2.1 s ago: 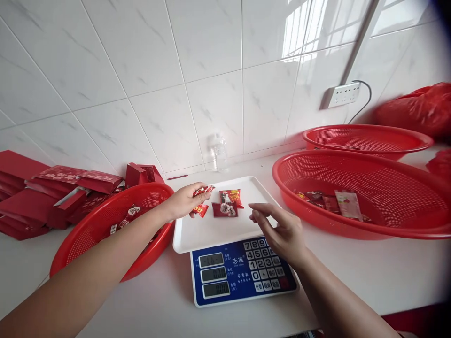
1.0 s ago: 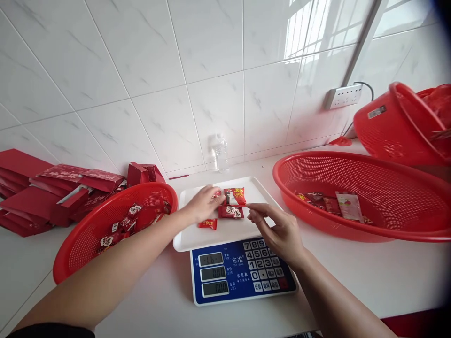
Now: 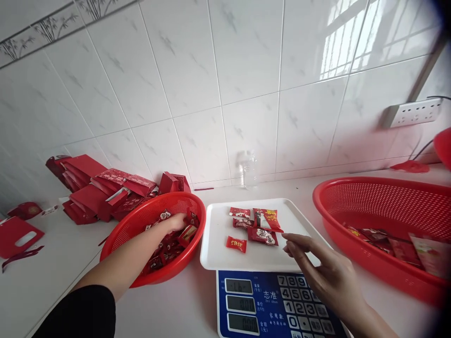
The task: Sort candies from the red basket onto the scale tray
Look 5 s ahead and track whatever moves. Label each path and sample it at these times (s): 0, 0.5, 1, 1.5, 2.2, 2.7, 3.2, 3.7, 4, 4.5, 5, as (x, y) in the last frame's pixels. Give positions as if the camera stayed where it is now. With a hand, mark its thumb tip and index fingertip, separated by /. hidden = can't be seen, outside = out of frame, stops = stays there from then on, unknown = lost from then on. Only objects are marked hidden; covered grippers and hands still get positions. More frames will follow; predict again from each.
large red and yellow snack packet: (267, 219) (267, 219) (267, 219) (276, 221) (283, 233) (284, 229) (284, 229) (284, 229) (284, 229) (293, 225) (295, 228)
dark red candy packet with white logo: (263, 237) (263, 237) (263, 237) (270, 238) (269, 252) (270, 248) (270, 248) (270, 248) (270, 248) (271, 252) (266, 254)
small red candy with yellow lettering: (237, 244) (237, 244) (244, 244) (251, 244) (249, 241) (248, 238) (248, 238) (248, 238) (248, 238) hidden hidden
red and white candy packet: (240, 216) (240, 216) (240, 216) (240, 216) (240, 216) (240, 216) (240, 216) (240, 216) (240, 216) (265, 217) (264, 216)
small orange-red candy: hidden (210, 204) hidden hidden hidden hidden (235, 228) (234, 223) (248, 220) hidden hidden
right hand: (291, 246)/(284, 241) (293, 247)/(283, 242) (295, 246)/(282, 240) (293, 246)/(283, 242) (294, 242)/(284, 238) (277, 248)/(269, 236) (280, 246)/(273, 238) (282, 245)/(274, 235) (282, 245)/(274, 234) (285, 242)/(278, 235) (286, 242)/(286, 243)

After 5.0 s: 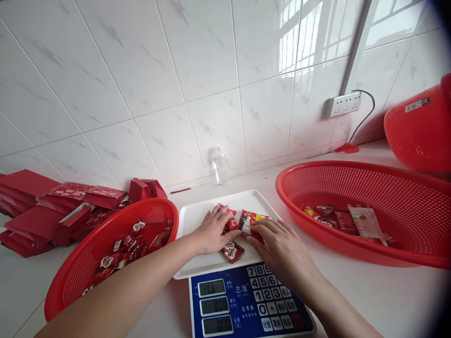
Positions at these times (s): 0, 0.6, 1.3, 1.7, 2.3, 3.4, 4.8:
large red and yellow snack packet: (252, 222) (249, 225) (250, 228) (248, 229) (249, 231) stops
left hand: (242, 232)/(236, 217) (246, 233)/(237, 213) (230, 220)/(229, 209) (235, 221)/(227, 205) (242, 226)/(238, 214) (235, 222)/(237, 213) (220, 217)/(222, 207)
right hand: (251, 234)/(251, 235) (250, 235)/(247, 240) (248, 235)/(247, 237) (251, 234)/(247, 231) (250, 237)/(245, 233) (251, 235)/(249, 240) (249, 238)/(242, 230)

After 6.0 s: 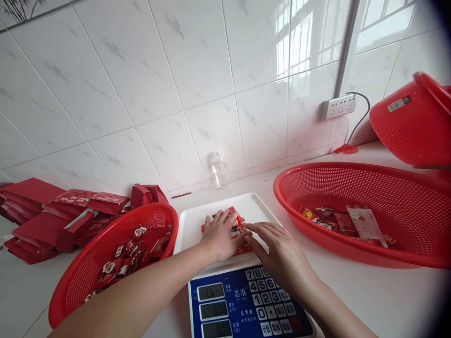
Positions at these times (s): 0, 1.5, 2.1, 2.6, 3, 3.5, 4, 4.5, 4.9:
large red and yellow snack packet: (240, 231) (229, 242) (213, 248) (215, 248) (216, 247) (217, 246) hidden hidden hidden
left hand: (249, 232)/(237, 212) (247, 225)/(231, 210) (240, 233)/(233, 208) (234, 237)/(232, 209) (240, 243)/(240, 227) (228, 237)/(222, 224) (233, 238)/(230, 233) (227, 235)/(236, 232) (237, 241)/(248, 240)
right hand: (250, 234)/(243, 229) (250, 233)/(243, 229) (248, 235)/(242, 227) (242, 241)/(240, 228) (243, 240)/(239, 231) (261, 229)/(255, 226) stops

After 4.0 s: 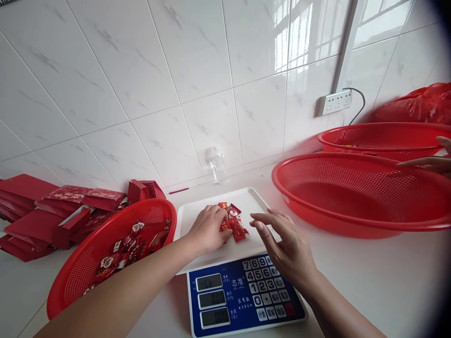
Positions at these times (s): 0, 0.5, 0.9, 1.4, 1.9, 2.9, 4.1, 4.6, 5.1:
large red and yellow snack packet: hidden hidden hidden (208, 240) (208, 240) (208, 240) (210, 239) (261, 203) hidden
red and white candy packet: (233, 210) (233, 210) (233, 210) (233, 210) (236, 211) (225, 215) (218, 216) (271, 173) hidden
left hand: (231, 231)/(228, 227) (225, 229)/(234, 226) (234, 234)/(245, 233) (264, 179)/(257, 172) (235, 216)/(240, 206) (230, 221)/(228, 207) (234, 214)/(223, 217) (293, 173)/(280, 177) (297, 186)/(292, 186)
right hand: (258, 224)/(251, 221) (258, 224)/(251, 221) (258, 223)/(251, 221) (255, 226)/(249, 226) (283, 204)/(288, 190) (269, 214)/(271, 204) unknown

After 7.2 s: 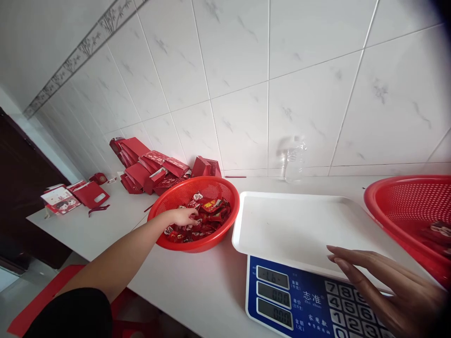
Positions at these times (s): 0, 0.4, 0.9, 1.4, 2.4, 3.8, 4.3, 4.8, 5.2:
dark red candy packet with white picture: hidden hidden hidden hidden (342, 238) (345, 231) (323, 238) (321, 239) (330, 237)
dark red candy packet with white lettering: hidden hidden hidden (203, 210) hidden (292, 227) stops
small shiny red and white candy: hidden hidden hidden hidden hidden hidden (195, 220) (197, 215) (198, 209)
left hand: (202, 224)/(199, 216) (206, 234)/(204, 221) (205, 223)/(204, 220) (210, 213)/(212, 208) (320, 260)/(305, 218) unknown
right hand: (341, 271)/(329, 254) (341, 269)/(330, 254) (339, 268)/(329, 254) (341, 269)/(328, 253) (354, 249)/(339, 239) (360, 254)/(339, 241) (352, 270)/(338, 251) (352, 267)/(335, 249) (357, 259)/(343, 249)

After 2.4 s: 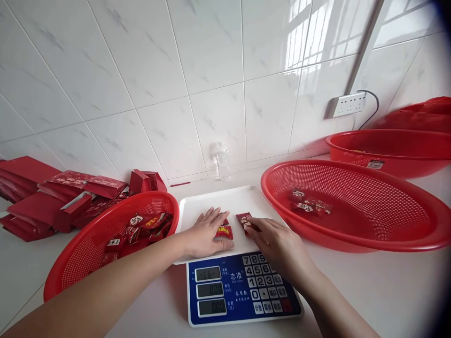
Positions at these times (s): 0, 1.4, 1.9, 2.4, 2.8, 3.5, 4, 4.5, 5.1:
dark red candy packet with white picture: (245, 222) (241, 217) (235, 226) (233, 227) (235, 225) (233, 230) (235, 229) (238, 226) (236, 224)
red and yellow snack packet: hidden (154, 222) (154, 222) (154, 222) (154, 222) (156, 223) (152, 196) (225, 205) (221, 209)
small shiny red and white candy: hidden hidden (130, 250) (131, 242) (131, 235) hidden hidden hidden hidden
right hand: (251, 227)/(245, 223) (249, 232)/(238, 227) (252, 244)/(244, 233) (251, 242)/(240, 232) (249, 236)/(242, 232) (248, 240)/(243, 234) (247, 240)/(241, 233) (250, 231)/(243, 227) (247, 239)/(241, 227)

